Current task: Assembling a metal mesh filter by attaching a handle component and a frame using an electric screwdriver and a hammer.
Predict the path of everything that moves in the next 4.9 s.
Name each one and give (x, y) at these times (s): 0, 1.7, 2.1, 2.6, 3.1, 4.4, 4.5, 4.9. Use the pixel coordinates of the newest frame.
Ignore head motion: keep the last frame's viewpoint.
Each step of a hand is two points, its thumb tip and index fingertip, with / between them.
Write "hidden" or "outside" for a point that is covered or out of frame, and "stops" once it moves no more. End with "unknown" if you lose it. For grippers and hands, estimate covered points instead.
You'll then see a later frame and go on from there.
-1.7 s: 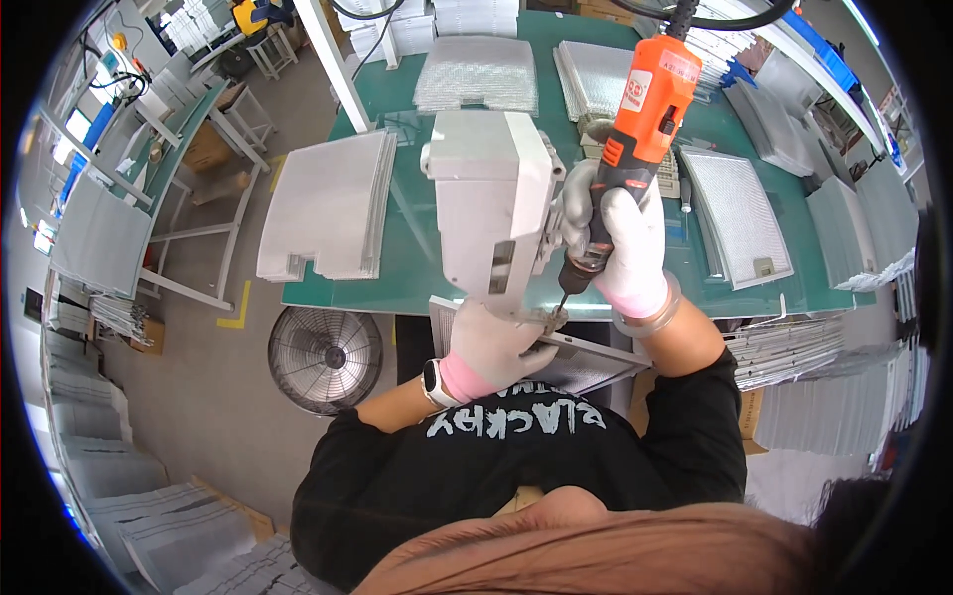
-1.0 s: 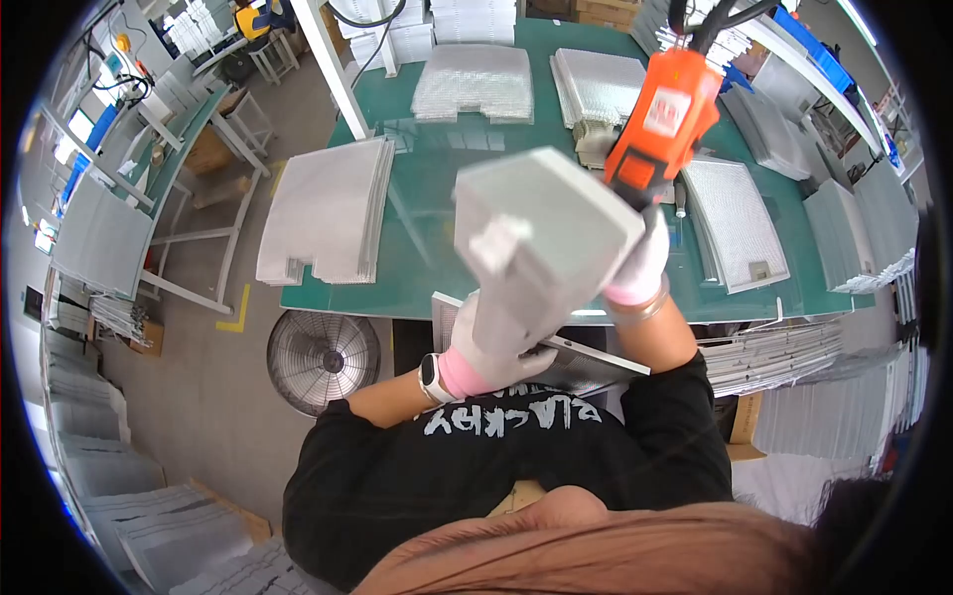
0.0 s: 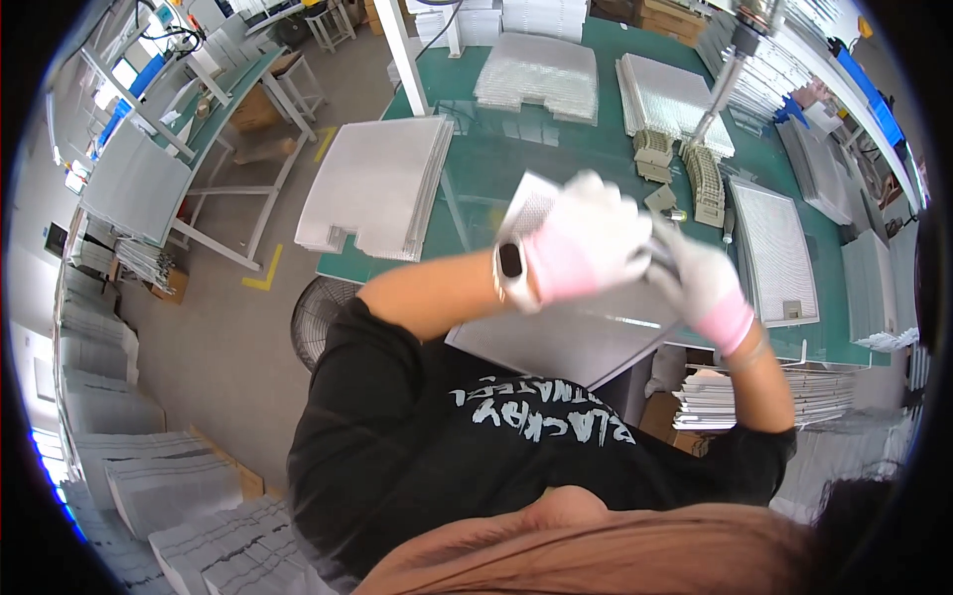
framed metal mesh filter: (566, 309) (775, 247) stops
fine notched mesh sheet: (372, 184) (531, 219) (543, 217) (540, 221) (540, 221) (541, 223) (541, 222) hidden
notched metal mesh sheet: (539, 74) (539, 74) (536, 65) (534, 168) (540, 203) (541, 217) stops
left hand: (633, 257)/(621, 231) (515, 277)/(504, 240) (520, 270)/(507, 234) (457, 245)/(461, 216) (481, 247)/(457, 204) (482, 246)/(476, 220) stops
right hand: (659, 269)/(660, 219) (583, 234)/(574, 214) (577, 88)/(586, 70) (635, 197)/(664, 156) (604, 287)/(616, 248) (592, 287)/(604, 255) (592, 287)/(604, 255) (612, 239)/(614, 227)

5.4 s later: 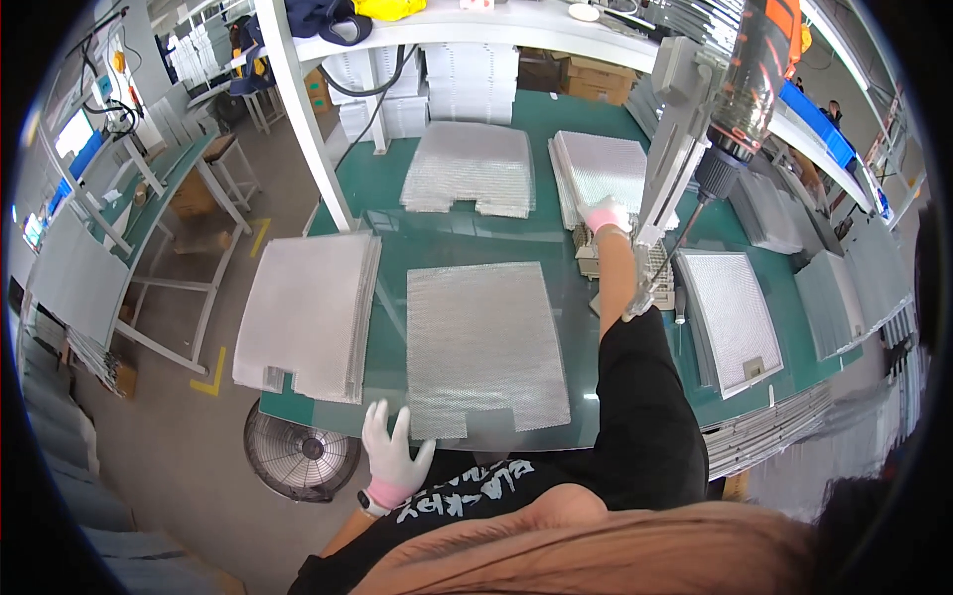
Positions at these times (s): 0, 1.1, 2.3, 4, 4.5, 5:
shiny notched metal mesh sheet: (608, 174) (468, 328) (486, 351) (482, 376) (487, 359) (489, 367)
olive-gray plastic handle piece: (608, 298) (608, 298) (608, 298) (740, 398) (504, 471) (501, 460)
left hand: (427, 441)/(403, 406) (437, 394)/(432, 367) unknown
right hand: (585, 204)/(610, 200) (555, 409)/(608, 351) (546, 392)/(561, 358) (731, 378)/(729, 367) (511, 463)/(507, 457) (514, 450)/(509, 444)

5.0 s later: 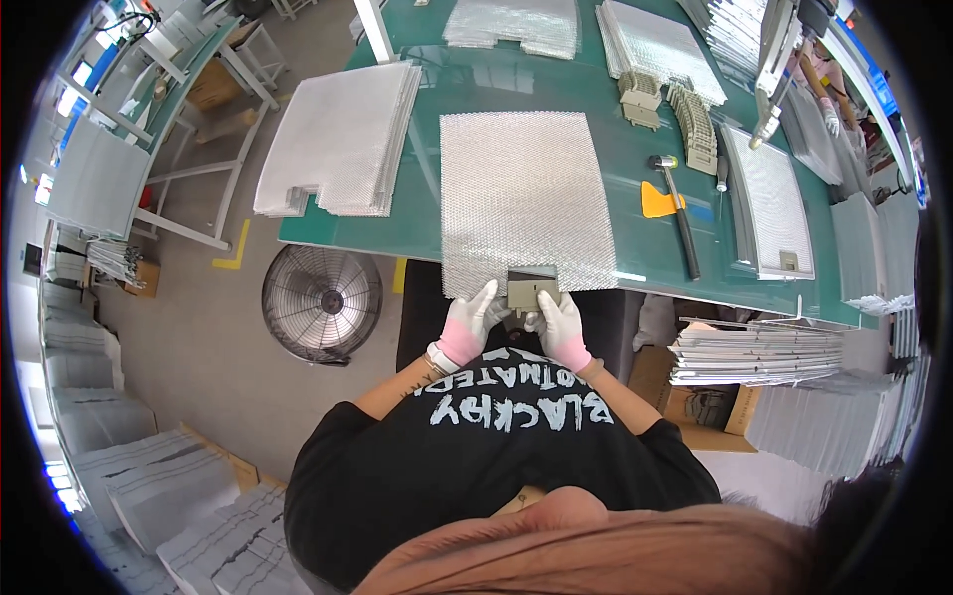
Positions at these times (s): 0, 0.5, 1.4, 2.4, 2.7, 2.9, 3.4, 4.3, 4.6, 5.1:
shiny notched metal mesh sheet: (524, 198) (521, 203) (526, 202) (526, 213) (524, 219) (521, 219) (537, 208) stops
olive-gray plastic handle piece: (530, 295) (528, 298) (530, 299) (543, 313) (556, 309) (553, 309) (552, 301) (543, 305) (536, 302) (529, 302)
left hand: (489, 284)/(506, 287) (508, 295)/(522, 304) (522, 340)/(526, 342) (560, 284)/(573, 238) (563, 284)/(570, 243) (556, 278)/(567, 242) (556, 262)/(572, 229) (517, 303)/(528, 314) (515, 297)/(529, 304) (516, 294)/(527, 308)
right hand: (543, 291)/(538, 286) (534, 296)/(526, 301) (555, 293)/(542, 295) (558, 298)/(548, 301) (576, 289)/(561, 288) (568, 291)/(552, 294) (557, 295)/(537, 298) (577, 291)/(562, 306) (571, 295)/(557, 298) (557, 301)/(546, 309)

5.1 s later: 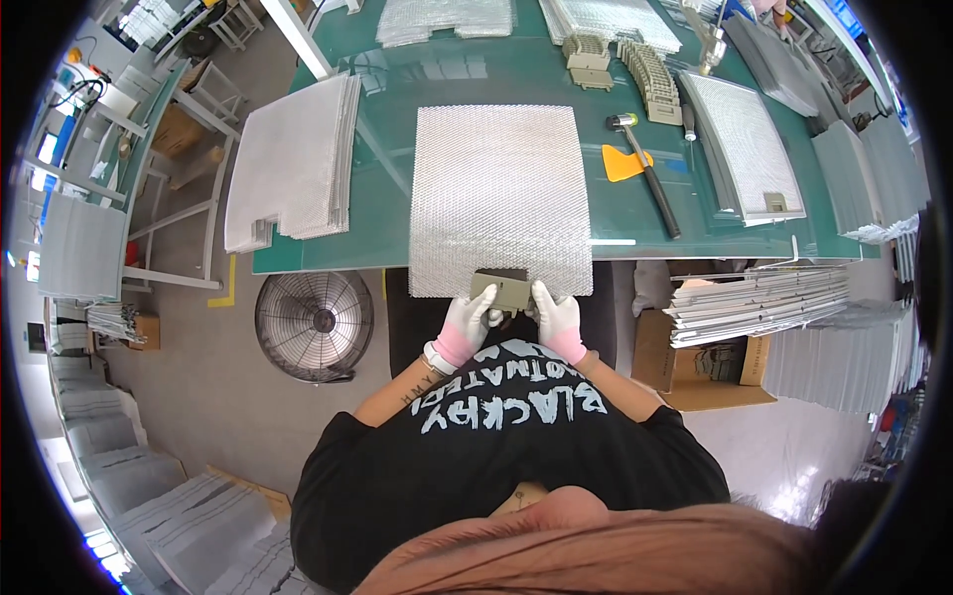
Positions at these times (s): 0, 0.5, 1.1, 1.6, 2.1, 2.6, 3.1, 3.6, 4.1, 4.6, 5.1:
shiny notched metal mesh sheet: (500, 196) (516, 186) (510, 190) (510, 190) (518, 191) stops
olive-gray plastic handle piece: (500, 292) (498, 298) (498, 296) (512, 310) (534, 316) (550, 332) (489, 320) (488, 323) (491, 326) (497, 324) (513, 325)
left hand: (491, 284)/(504, 297) (489, 290)/(500, 289) (493, 297)/(503, 292) (405, 257)/(425, 260) (435, 277)/(447, 281) (430, 267)/(443, 268) (449, 272)/(453, 266) (446, 274)/(456, 266) (447, 273)/(451, 264) (450, 274)/(458, 266) (417, 278)/(440, 281)
right hand: (535, 283)/(526, 293) (544, 275)/(531, 283) (533, 285)/(518, 290) (524, 300)/(518, 300) (540, 307)/(534, 298) (552, 330)/(550, 301) (486, 319)/(505, 278) (488, 327)/(508, 273) (493, 328)/(511, 265) (502, 327)/(514, 265) (517, 330)/(517, 281)

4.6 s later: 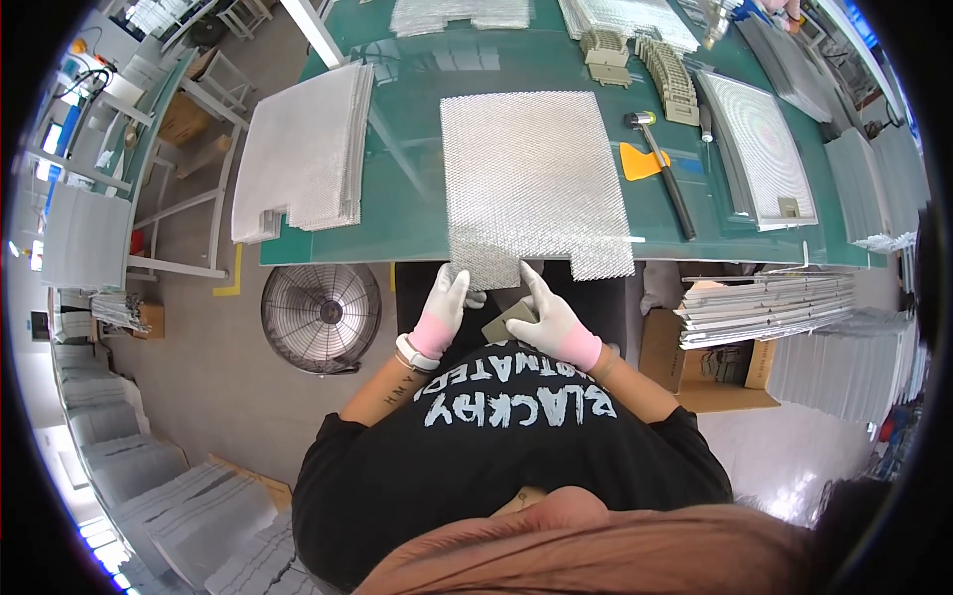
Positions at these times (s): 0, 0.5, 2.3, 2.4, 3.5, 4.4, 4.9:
olive-gray plastic handle piece: (509, 321) (525, 322) (530, 310) (530, 309) (559, 286) (533, 306) (531, 315)
left hand: (463, 268)/(471, 260) (430, 272)/(453, 275) (493, 281)/(499, 273) (492, 281)/(498, 272) (518, 294)/(528, 268) (473, 272)/(477, 268) (480, 273)/(486, 263)
right hand: (515, 324)/(528, 262) (530, 327)/(531, 278) (540, 315)/(550, 268) (539, 315)/(549, 267) (570, 282)/(561, 279) (531, 309)/(539, 269) (529, 311)/(541, 259)

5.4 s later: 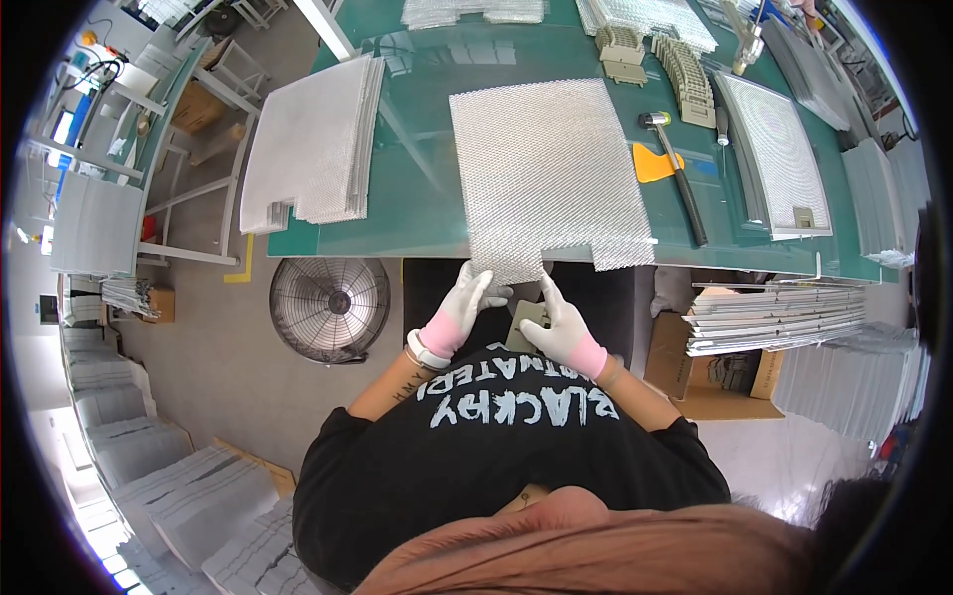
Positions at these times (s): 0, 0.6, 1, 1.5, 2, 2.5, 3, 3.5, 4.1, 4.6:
olive-gray plastic handle piece: (527, 326) (557, 320) (569, 283) (562, 286) (554, 283) (550, 284) stops
left hand: (487, 269)/(492, 259) (494, 297)/(507, 286) (525, 277)/(540, 271) (521, 299)/(531, 273) (539, 281)/(549, 290) (529, 275)/(543, 288) (529, 276)/(540, 291) (528, 276)/(532, 289) stops
right hand: (527, 324)/(542, 270) (558, 315)/(563, 281) (581, 281)/(572, 273) (569, 282)/(564, 281) (581, 276)/(574, 279) (592, 266)/(585, 279) (585, 268)/(577, 271) stops

